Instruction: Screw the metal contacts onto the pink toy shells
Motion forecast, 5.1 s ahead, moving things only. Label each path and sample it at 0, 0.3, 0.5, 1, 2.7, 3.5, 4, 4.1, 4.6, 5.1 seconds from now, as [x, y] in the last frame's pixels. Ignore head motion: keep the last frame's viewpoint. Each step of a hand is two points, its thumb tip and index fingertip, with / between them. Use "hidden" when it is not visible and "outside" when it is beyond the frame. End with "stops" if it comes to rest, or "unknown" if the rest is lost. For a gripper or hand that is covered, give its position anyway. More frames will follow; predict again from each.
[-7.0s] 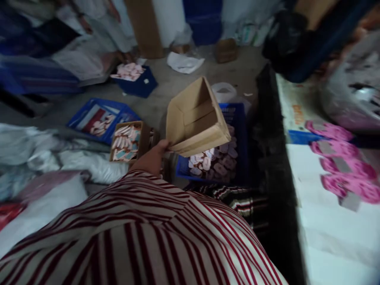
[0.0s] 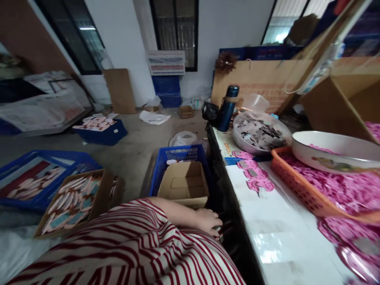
pink toy shell with metal contact: [248, 165] [248, 165] [248, 165] [248, 165] [248, 165] [248, 165] [248, 165] [248, 165] [246, 169] [248, 174]
pink toy shell with metal contact: [242, 155] [242, 155] [242, 155] [242, 155] [242, 155] [241, 162] [242, 162] [243, 162] [243, 163] [244, 166]
left hand: [219, 237]/[221, 227] [217, 240]/[219, 237] [229, 248]/[234, 251] outside [244, 178]/[246, 165] [242, 164]/[241, 160] [243, 165]/[242, 160] [242, 168]/[243, 161] [238, 177]/[246, 169] [242, 183]/[248, 175]

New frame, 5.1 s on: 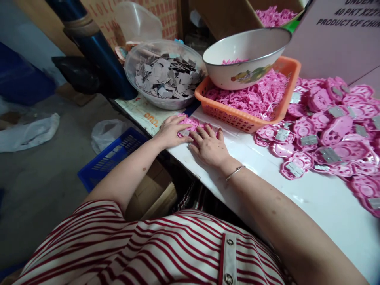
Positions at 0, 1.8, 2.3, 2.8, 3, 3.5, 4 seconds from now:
pink toy shell with metal contact: [189, 127] hidden [293, 203] [306, 223] [300, 226] [296, 228] [296, 228]
pink toy shell with metal contact: [181, 119] hidden hidden [287, 198] [281, 200] [272, 207] [272, 207]

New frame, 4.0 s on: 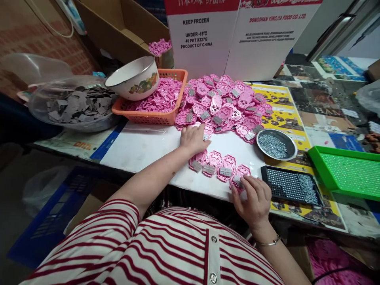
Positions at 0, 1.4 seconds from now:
pink toy shell with metal contact: [207, 131] [196, 133]
left hand: [210, 140]/[203, 126] [184, 154]/[177, 138]
right hand: [234, 186]/[240, 178] [237, 197]/[236, 187]

